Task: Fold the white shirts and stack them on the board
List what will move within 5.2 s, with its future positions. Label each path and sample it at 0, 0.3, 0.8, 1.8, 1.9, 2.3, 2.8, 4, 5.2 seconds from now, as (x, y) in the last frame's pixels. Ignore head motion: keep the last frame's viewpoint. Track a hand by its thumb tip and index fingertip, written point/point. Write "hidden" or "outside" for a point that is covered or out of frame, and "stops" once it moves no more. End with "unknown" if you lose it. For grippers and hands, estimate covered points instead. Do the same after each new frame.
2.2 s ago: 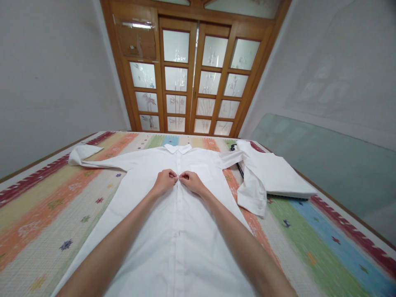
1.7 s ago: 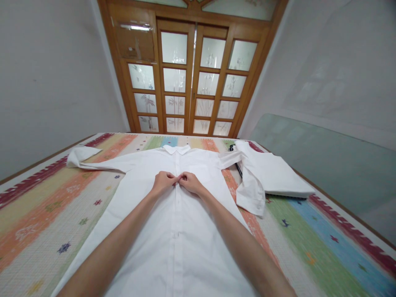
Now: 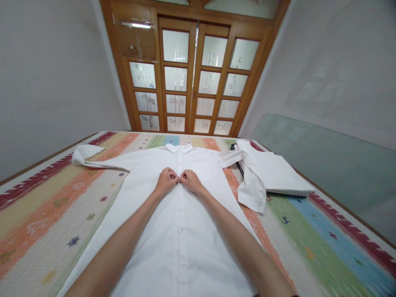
left hand: (177, 178)/(177, 180) (177, 178)/(178, 180) (177, 178)/(177, 180) (175, 191)/(180, 188) (176, 197)/(180, 193) (172, 200)/(178, 201) (178, 201)/(181, 202) (179, 200)/(179, 201) (182, 200)/(179, 199)
right hand: (180, 178)/(181, 180) (180, 179)/(181, 179) (180, 178)/(180, 179) (180, 183)/(179, 185) (180, 190)/(178, 191) (182, 199)/(186, 198) (181, 199)/(185, 201) stops

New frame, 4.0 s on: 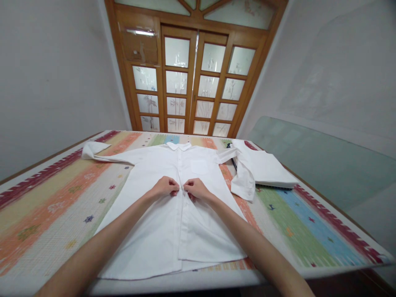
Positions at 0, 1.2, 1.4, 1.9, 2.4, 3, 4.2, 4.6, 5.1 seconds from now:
left hand: (179, 189)/(179, 190) (181, 189)/(178, 188) (183, 186)/(179, 189) (181, 188)/(178, 190) (179, 188)/(177, 190) (174, 209)/(176, 211) (180, 214)/(179, 215) stops
right hand: (185, 189)/(183, 191) (183, 187)/(182, 190) (184, 186)/(182, 189) (182, 189)/(182, 191) (182, 188)/(182, 190) (182, 204)/(186, 209) (187, 212)/(185, 211) (184, 215)/(183, 215) (179, 216)/(183, 217)

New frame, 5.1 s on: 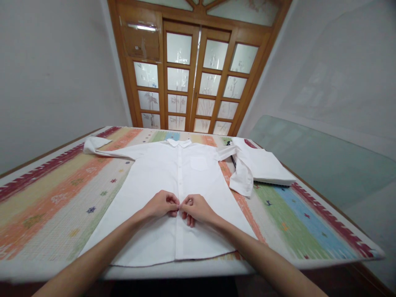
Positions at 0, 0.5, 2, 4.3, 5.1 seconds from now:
left hand: (180, 208)/(179, 209) (180, 208)/(179, 208) (175, 208)/(175, 210) (120, 132)/(122, 129) (165, 161)/(169, 159)

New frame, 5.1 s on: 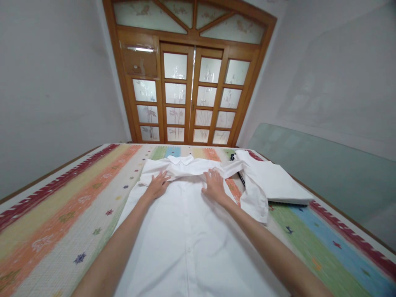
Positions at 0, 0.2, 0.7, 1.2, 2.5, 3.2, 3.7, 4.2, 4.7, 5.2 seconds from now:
white button-up shirt: (187, 210) (185, 209) (185, 205) (184, 202) (184, 205) (184, 206) (183, 206) (183, 204) stops
left hand: (168, 182)/(171, 178) (166, 182)/(170, 181) (158, 165)/(158, 163) (160, 163)/(156, 167) (155, 173)/(153, 170) (142, 185)/(142, 187) (135, 187)/(135, 188) (152, 162)/(153, 161) (153, 160)/(152, 163) (149, 160)/(148, 163)
right hand: (205, 188)/(204, 174) (214, 181)/(214, 166) (217, 157)/(218, 152) (221, 168)/(220, 162) (203, 173)/(205, 167) (207, 170)/(206, 168) (207, 172)/(206, 170) (204, 173)/(203, 170) stops

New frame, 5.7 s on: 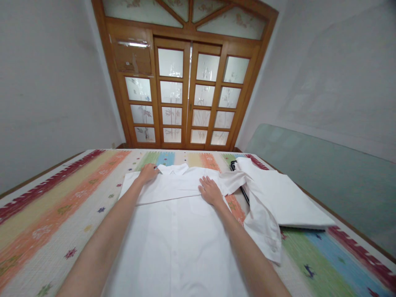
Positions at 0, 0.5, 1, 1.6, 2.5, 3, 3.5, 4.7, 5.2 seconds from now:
white button-up shirt: (174, 223) (173, 220) (174, 222) (174, 229) (174, 242) (172, 237) (175, 232) (175, 224) (175, 223)
left hand: (158, 170)/(157, 170) (156, 168)/(156, 168) (157, 184)/(153, 179) (140, 189)/(137, 185) (258, 226)/(263, 200) (163, 164)/(165, 164) (143, 188)/(144, 183) (125, 186)/(128, 189) (123, 189)/(124, 187)
right hand: (200, 187)/(200, 180) (200, 187)/(200, 180) (196, 191)/(194, 182) (216, 200)/(214, 188) (256, 175)/(255, 184) (218, 193)/(219, 182) (221, 186)/(217, 185) (210, 174)/(208, 175) (211, 172)/(211, 174)

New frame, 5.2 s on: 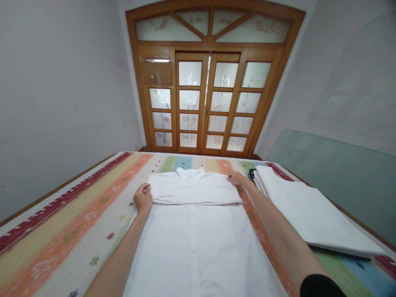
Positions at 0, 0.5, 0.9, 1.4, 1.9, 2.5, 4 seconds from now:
white button-up shirt: (192, 225) (193, 226) (193, 226) (193, 228) (193, 229) (194, 237) (195, 250)
left hand: (148, 187)/(149, 186) (146, 189)/(150, 186) (147, 190)/(150, 186) (150, 190)/(153, 184) (166, 196)/(167, 190) (182, 233)/(184, 215) (126, 250)/(124, 229)
right hand: (228, 178)/(228, 180) (226, 177)/(227, 177) (211, 188)/(214, 182) (233, 202)/(233, 192) (243, 205)/(235, 197) (218, 244)/(214, 222) (270, 264)/(268, 244)

